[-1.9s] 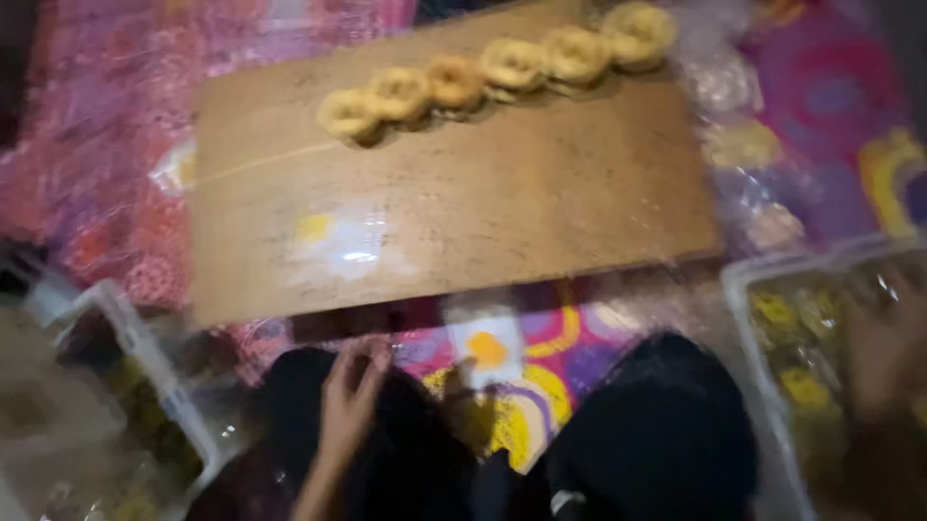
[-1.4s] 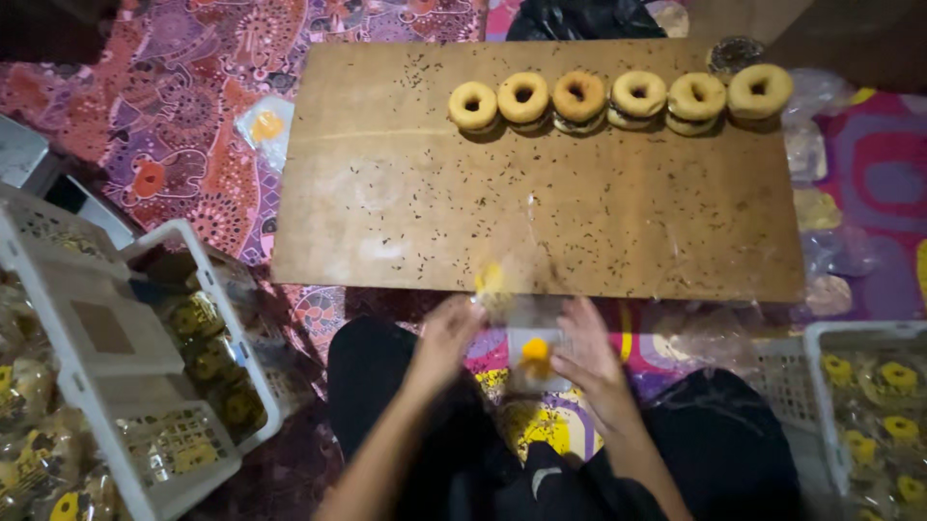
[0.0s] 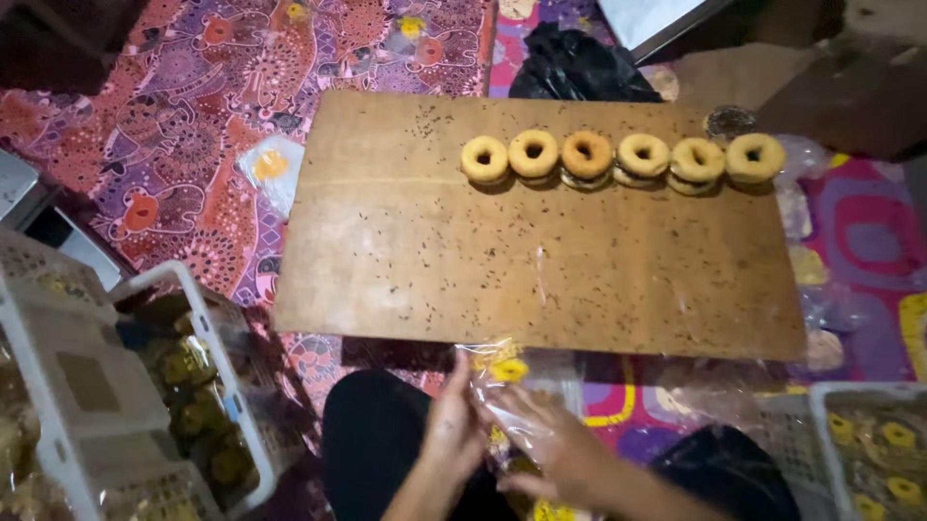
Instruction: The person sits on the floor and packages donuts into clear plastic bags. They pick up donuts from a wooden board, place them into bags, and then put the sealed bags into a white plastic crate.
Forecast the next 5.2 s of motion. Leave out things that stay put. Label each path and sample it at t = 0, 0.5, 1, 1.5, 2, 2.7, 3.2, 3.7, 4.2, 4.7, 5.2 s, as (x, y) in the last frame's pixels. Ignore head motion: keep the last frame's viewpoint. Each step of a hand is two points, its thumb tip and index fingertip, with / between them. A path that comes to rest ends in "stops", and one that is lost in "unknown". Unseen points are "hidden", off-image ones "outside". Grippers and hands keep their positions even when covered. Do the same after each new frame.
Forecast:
chocolate sprinkle donut: (533, 151) (568, 280) (593, 431) outside outside (535, 421) (630, 393) stops
chocolate sprinkle donut: (484, 158) (484, 158) (484, 158) (484, 158) (484, 158) (484, 158) (484, 158) (484, 158) (530, 373) (617, 478) hidden
clear bag with yellow logo: (504, 384) (461, 295) (582, 394) outside outside (535, 421) (630, 393) stops
clear bag with yellow logo: hidden hidden hidden hidden hidden hidden hidden (384, 344) (518, 333) (607, 463) hidden
left hand: (449, 348)/(468, 344) (421, 294)/(465, 285) (592, 384)/(602, 367) (616, 491)/(633, 469) (567, 511)/(608, 491) (490, 483)/(478, 443) (527, 424)/(514, 370) (363, 336)/(387, 325) (515, 319)/(525, 306) (581, 426)/(590, 411) outside
right hand: (518, 450)/(499, 421) (583, 289)/(572, 274) (622, 414)/(622, 376) outside/(654, 490) outside (550, 423)/(554, 410) (523, 384)/(521, 364) (524, 207)/(504, 177) (569, 362)/(545, 349) (625, 434)/(620, 422) outside

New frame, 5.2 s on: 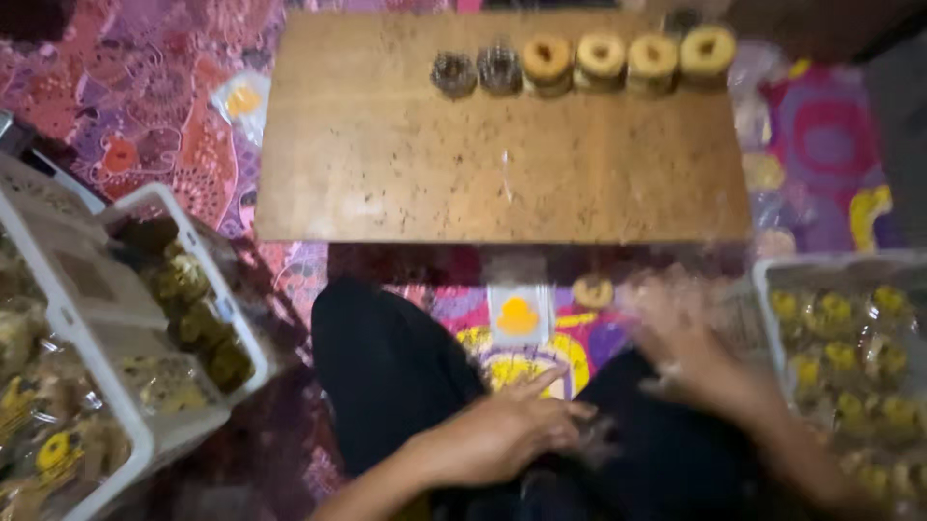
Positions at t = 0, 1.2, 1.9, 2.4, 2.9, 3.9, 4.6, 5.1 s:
browned chocolate sprinkle donut: (546, 56) (546, 56) (546, 56) (520, 297) (544, 281) (524, 409) (552, 279) (599, 275)
clear bag with yellow logo: hidden hidden (389, 258) (488, 230) (537, 275) (524, 408) (552, 279) (599, 275)
left hand: (554, 428)/(569, 420) (506, 317)/(490, 274) (345, 235)/(377, 226) (456, 192)/(484, 188) (541, 269)/(529, 253) (497, 329)/(526, 328) (470, 346)/(458, 317) (498, 310)/(485, 269)
right hand: (601, 393)/(582, 362) (530, 286)/(525, 275) (519, 94)/(529, 64) (547, 279)/(520, 270) (569, 308)/(611, 266) (536, 349)/(524, 349) (556, 291)/(565, 277) (501, 278)/(500, 264)

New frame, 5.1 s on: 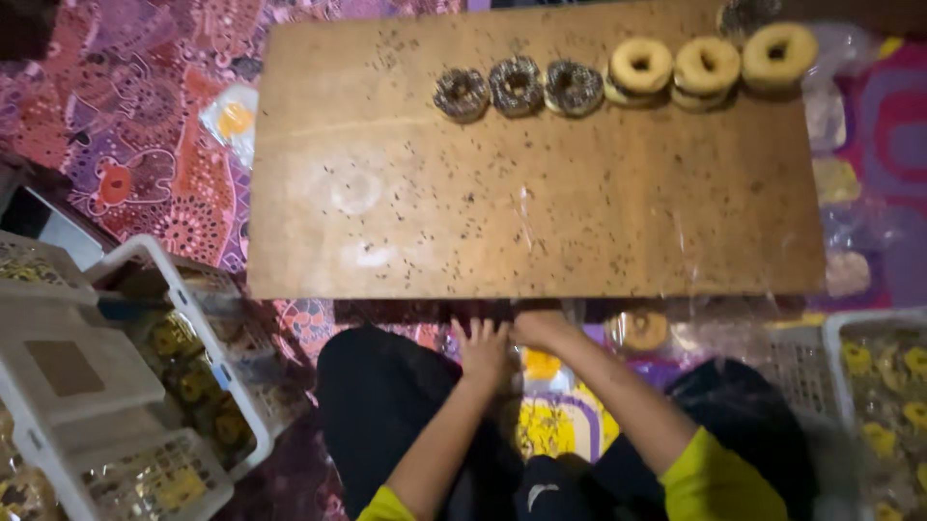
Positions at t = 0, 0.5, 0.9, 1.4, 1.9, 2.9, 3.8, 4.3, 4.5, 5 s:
browned chocolate sprinkle donut: (640, 329) (640, 329) (640, 329) (640, 329) (640, 329) (640, 329) (640, 329) (640, 329) (640, 329) (615, 339)
chocolate sprinkle donut: (461, 94) (461, 94) (491, 285) (534, 339) (620, 463) outside (493, 485) (415, 436) (599, 493) hidden
clear bag with yellow logo: (640, 329) (640, 329) (640, 329) (640, 329) (640, 329) (640, 329) (640, 329) (640, 329) (640, 329) (616, 339)
clear bag with yellow logo: hidden (376, 329) (432, 276) (513, 321) (613, 442) (576, 514) (495, 489) (417, 440) (588, 492) hidden
left hand: (519, 358)/(504, 313) (338, 306)/(369, 295) (409, 258)/(437, 241) (527, 320)/(522, 305) (568, 385)/(587, 380) (578, 506)/(593, 488) (445, 454)/(456, 451) (407, 468)/(414, 453) (501, 475)/(516, 468) (616, 336)/(594, 337)
right hand: (521, 324)/(521, 307) (479, 183)/(483, 112) (493, 303)/(546, 186) (565, 363)/(650, 273) (634, 426)/(619, 395) (638, 493)/(627, 454) (516, 434)/(503, 427) (484, 453)/(470, 415) (636, 501)/(634, 467) (778, 394)/(784, 381)

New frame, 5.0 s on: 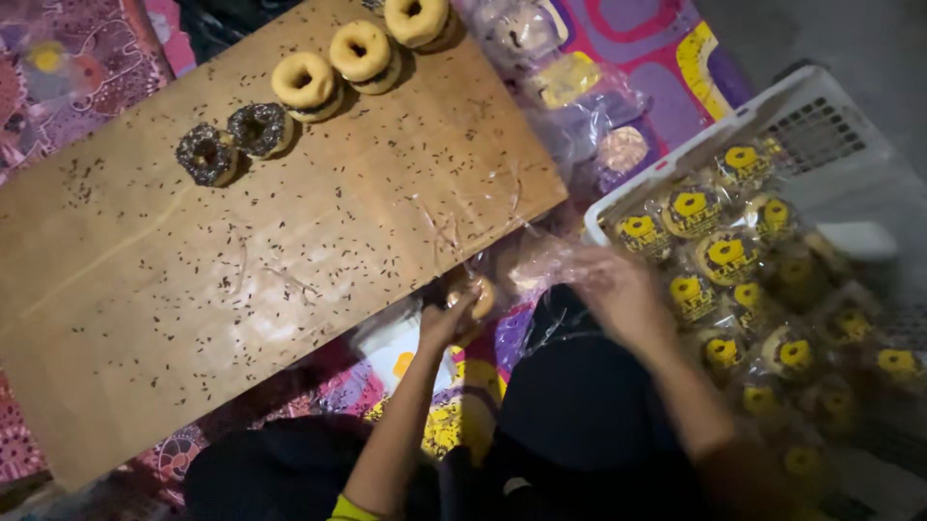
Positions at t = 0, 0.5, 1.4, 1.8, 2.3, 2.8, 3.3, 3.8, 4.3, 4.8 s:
browned chocolate sprinkle donut: (471, 297) (518, 436) (714, 341) (741, 356) (731, 344) hidden hidden hidden hidden hidden
chocolate sprinkle donut: (359, 49) (359, 49) (359, 49) (359, 49) (359, 49) (359, 49) (359, 49) (359, 49) (416, 345) (362, 378)
clear bag with yellow logo: (471, 297) (518, 436) (715, 341) (741, 356) (731, 344) hidden hidden hidden hidden hidden
clear bag with yellow logo: hidden hidden hidden hidden hidden hidden hidden (261, 388) (295, 302) (334, 379)
left hand: (470, 294)/(462, 302) (483, 391)/(516, 398) (420, 402)/(423, 394) (507, 366)/(498, 330) (431, 391)/(418, 361) (354, 408)/(339, 385) (414, 383)/(380, 348) (256, 386)/(290, 359) (301, 297)/(336, 278) (381, 349)/(388, 319)
right hand: (587, 275)/(588, 260) (559, 467)/(517, 444) (717, 356)/(725, 311) (734, 377)/(767, 330) (782, 400)/(808, 358) (693, 315)/(712, 282) (390, 357)/(388, 344) (349, 131)/(332, 107) (452, 298)/(419, 289) (410, 374)/(413, 312)

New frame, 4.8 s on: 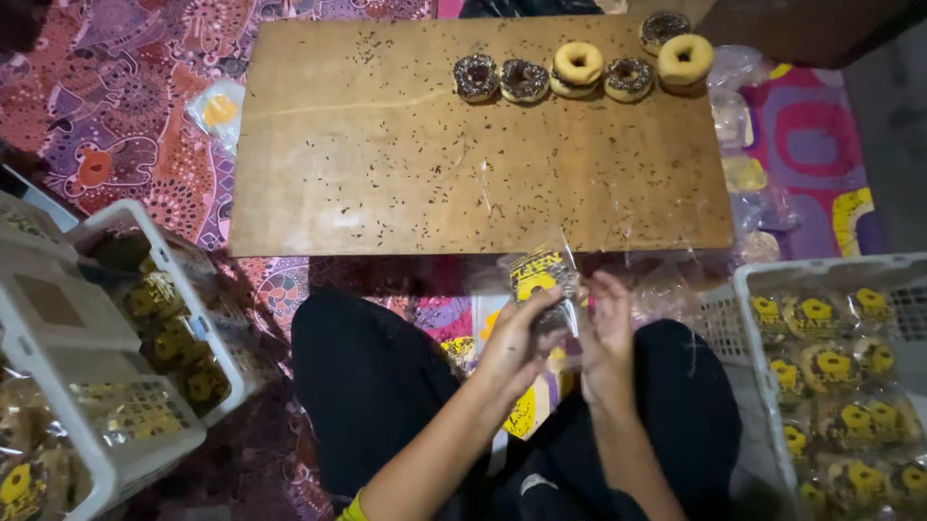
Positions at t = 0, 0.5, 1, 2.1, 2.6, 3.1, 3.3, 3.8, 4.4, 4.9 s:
chocolate sprinkle donut: (550, 300) (563, 467) (488, 485) (579, 307) stops
chocolate sprinkle donut: (685, 58) (685, 58) (685, 58) (685, 58) (685, 58) (689, 131) (560, 321) (585, 337) (580, 358) (576, 364)
clear bag with yellow logo: (542, 285) (563, 465) (492, 479) (579, 307) stops
clear bag with yellow logo: hidden hidden hidden hidden (454, 313) (486, 245) (502, 250) (517, 272) (542, 302) (555, 319)
left hand: (554, 296)/(557, 281) (546, 409)/(563, 407) (469, 410)/(495, 396) (485, 351)/(475, 301) (428, 316)/(428, 306) (472, 234)/(492, 232) (496, 245)/(512, 245) (531, 290)/(535, 300) (551, 333)/(553, 325) (567, 324)/(566, 302)
right hand: (572, 324)/(596, 283) (579, 404)/(583, 388) (505, 425)/(497, 416) (487, 320)/(484, 308) (518, 339)/(501, 317) (687, 150)/(679, 141) (606, 303)/(567, 291) (610, 335)/(583, 317) (612, 347)/(597, 327) (604, 348)/(588, 318)

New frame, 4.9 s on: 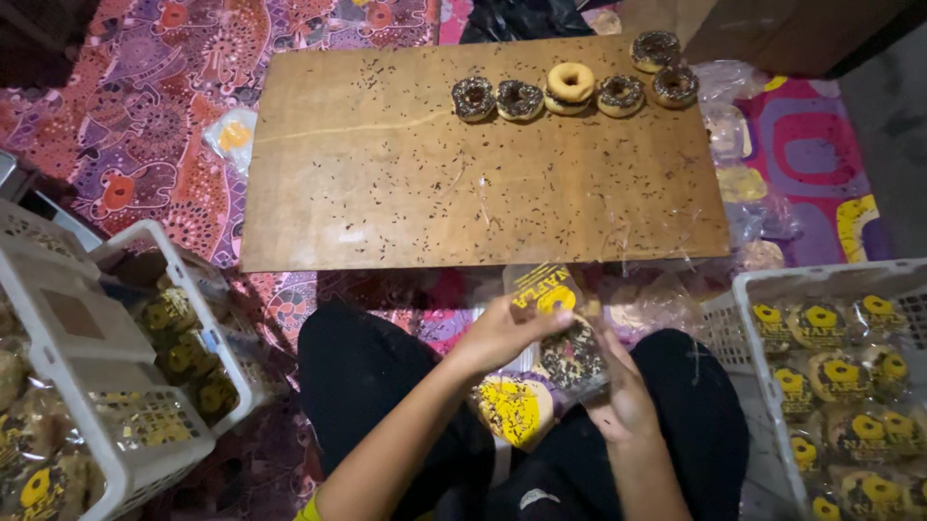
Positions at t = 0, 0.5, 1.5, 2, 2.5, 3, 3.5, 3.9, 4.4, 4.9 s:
chocolate sprinkle donut: (574, 355) (542, 325) (499, 439) (405, 379) (580, 312) stops
chocolate sprinkle donut: (674, 85) (674, 85) (674, 85) (674, 85) (674, 85) (674, 85) (630, 159) (521, 320) (503, 369) hidden
clear bag with yellow logo: (552, 311) (539, 313) (499, 440) (405, 379) (580, 312) stops
clear bag with yellow logo: hidden hidden hidden hidden hidden (446, 321) (446, 275) (495, 301) (493, 370) hidden
left hand: (564, 316)/(563, 295) (545, 312)/(554, 305) (462, 362)/(481, 357) (380, 406)/(383, 392) (482, 349)/(472, 304) (421, 318)/(436, 313) (414, 275)/(441, 264) (496, 289)/(500, 284) (476, 353)/(483, 340) (500, 443)/(513, 435)
right hand: (603, 340)/(586, 311) (566, 349)/(591, 305) (496, 388)/(489, 375) (438, 378)/(440, 365) (492, 320)/(492, 312) (536, 254)/(542, 223) (608, 181)/(703, 108) (530, 353)/(590, 266) (521, 343)/(514, 326) (554, 422)/(525, 393)

